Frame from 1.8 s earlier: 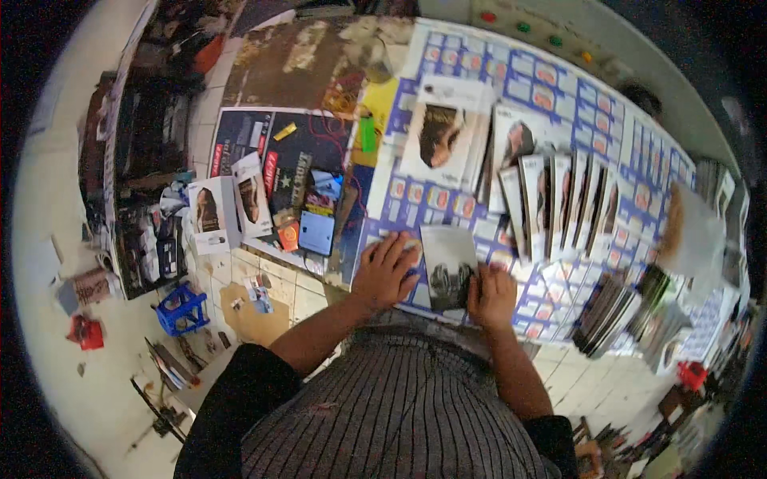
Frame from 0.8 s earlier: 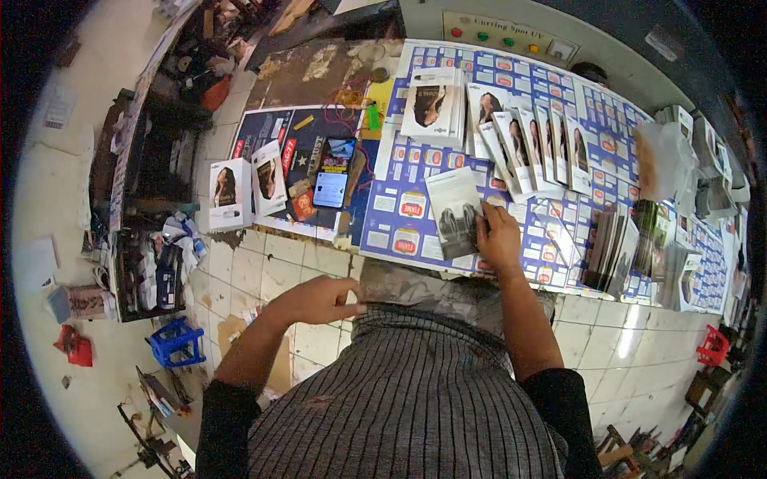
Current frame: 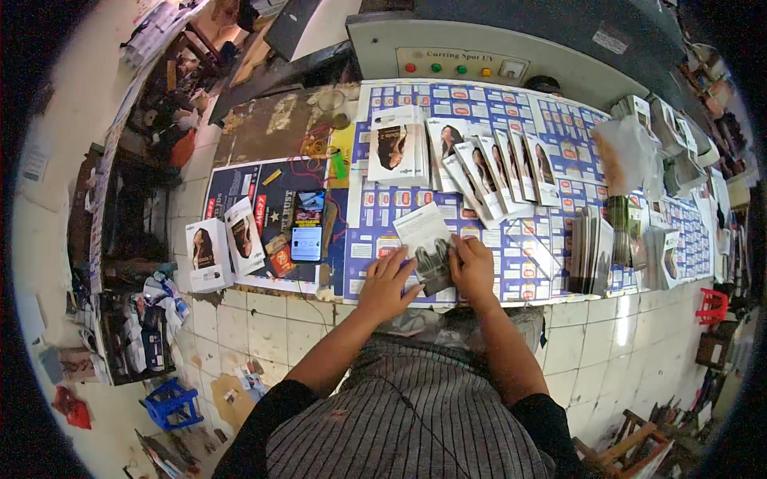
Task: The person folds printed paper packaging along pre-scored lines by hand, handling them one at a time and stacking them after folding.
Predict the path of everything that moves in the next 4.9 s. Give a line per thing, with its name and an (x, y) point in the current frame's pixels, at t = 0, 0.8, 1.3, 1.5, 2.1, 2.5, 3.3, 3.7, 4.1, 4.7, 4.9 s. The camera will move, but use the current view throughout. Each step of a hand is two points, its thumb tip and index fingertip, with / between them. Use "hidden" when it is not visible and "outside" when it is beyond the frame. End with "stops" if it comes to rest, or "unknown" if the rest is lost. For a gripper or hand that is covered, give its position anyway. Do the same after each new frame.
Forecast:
left hand: (419, 286)/(413, 258) (417, 277)/(411, 251) (420, 280)/(413, 255) (419, 281)/(414, 255) (420, 283)/(415, 259) (422, 284)/(416, 259) (392, 279)/(385, 252) (324, 398)/(325, 400) (334, 406)/(334, 406) stops
right hand: (452, 250)/(454, 235) (449, 244)/(452, 230) (448, 250)/(453, 235) (449, 248)/(455, 236) (451, 251)/(455, 244) (454, 251)/(459, 243) (476, 256)/(487, 239) (501, 424)/(501, 429) (486, 430)/(485, 434) (490, 429)/(490, 432) (491, 433)/(491, 435)

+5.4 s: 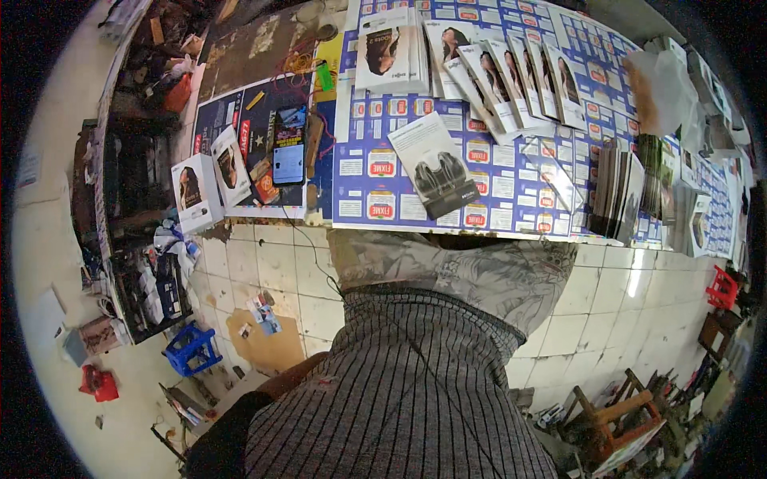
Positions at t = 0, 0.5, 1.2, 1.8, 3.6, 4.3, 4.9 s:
left hand: (340, 344)/(339, 341) (336, 332)/(337, 329) (364, 321)/(377, 308) (377, 313)/(385, 298) unknown
right hand: (496, 383)/(495, 383) (502, 366)/(502, 359) (492, 343)/(482, 329) (487, 311)/(488, 304) (458, 165)/(467, 151) (457, 167)/(461, 160) (458, 168)/(462, 160)

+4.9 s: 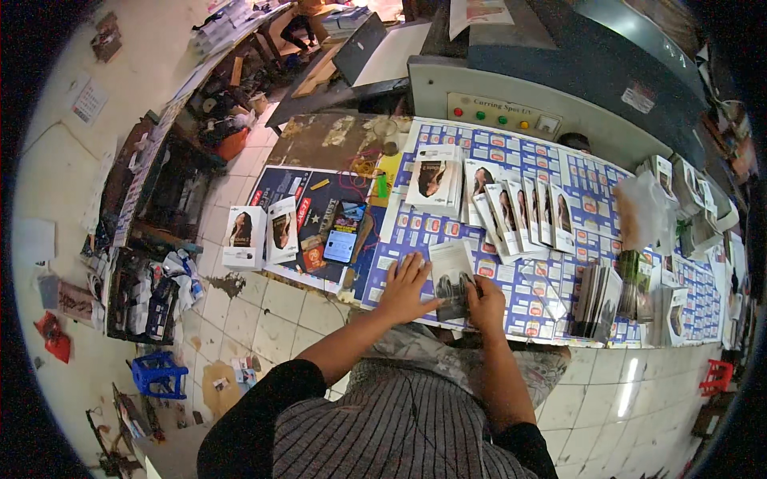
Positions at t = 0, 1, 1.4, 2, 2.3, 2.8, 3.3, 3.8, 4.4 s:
printed paper packaging sleeve: (454, 279) (455, 282) (463, 282) (448, 282) (441, 279) (437, 274) (436, 274) (437, 274) (444, 278)
left hand: (437, 298)/(425, 260) (424, 280)/(414, 261) (455, 300)/(458, 272) (422, 288)/(433, 264) (414, 291)/(418, 266) (414, 292)/(421, 266) (416, 302)/(421, 266) stops
right hand: (468, 281)/(472, 276) (484, 288)/(488, 282) (490, 292)/(491, 284) (456, 294)/(470, 266) (438, 297)/(450, 265) (430, 292)/(442, 265) unknown

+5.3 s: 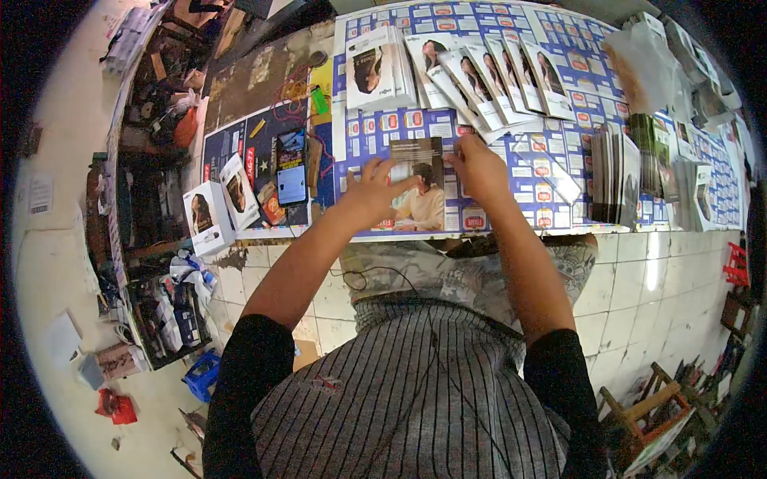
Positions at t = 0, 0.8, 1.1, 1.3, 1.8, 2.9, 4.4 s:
printed paper packaging sleeve: (418, 184) (415, 163) (557, 71) (564, 87) stops
printed paper packaging sleeve: hidden hidden hidden hidden (535, 168) (438, 182) (409, 183)
left hand: (395, 217)/(416, 178) (403, 213)/(404, 177) (409, 211)/(408, 175) (404, 213)/(402, 179) (440, 214)/(439, 193) (394, 189)/(388, 174) (386, 192)/(391, 170)
right hand: (451, 156)/(463, 149) (444, 193)/(445, 185) (552, 94)/(558, 78) (554, 116)/(572, 104) (533, 210)/(534, 175) (474, 185)/(474, 180) (403, 204)/(405, 169)

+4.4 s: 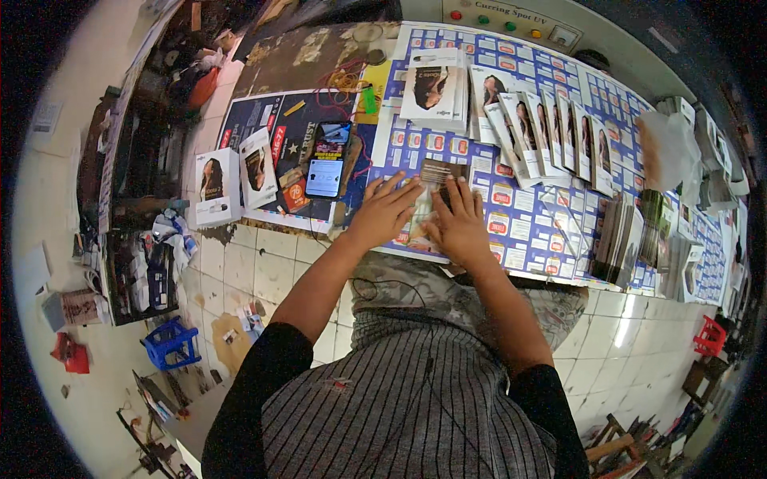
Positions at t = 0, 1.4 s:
left hand: (411, 206)/(421, 186) (413, 231)/(422, 189)

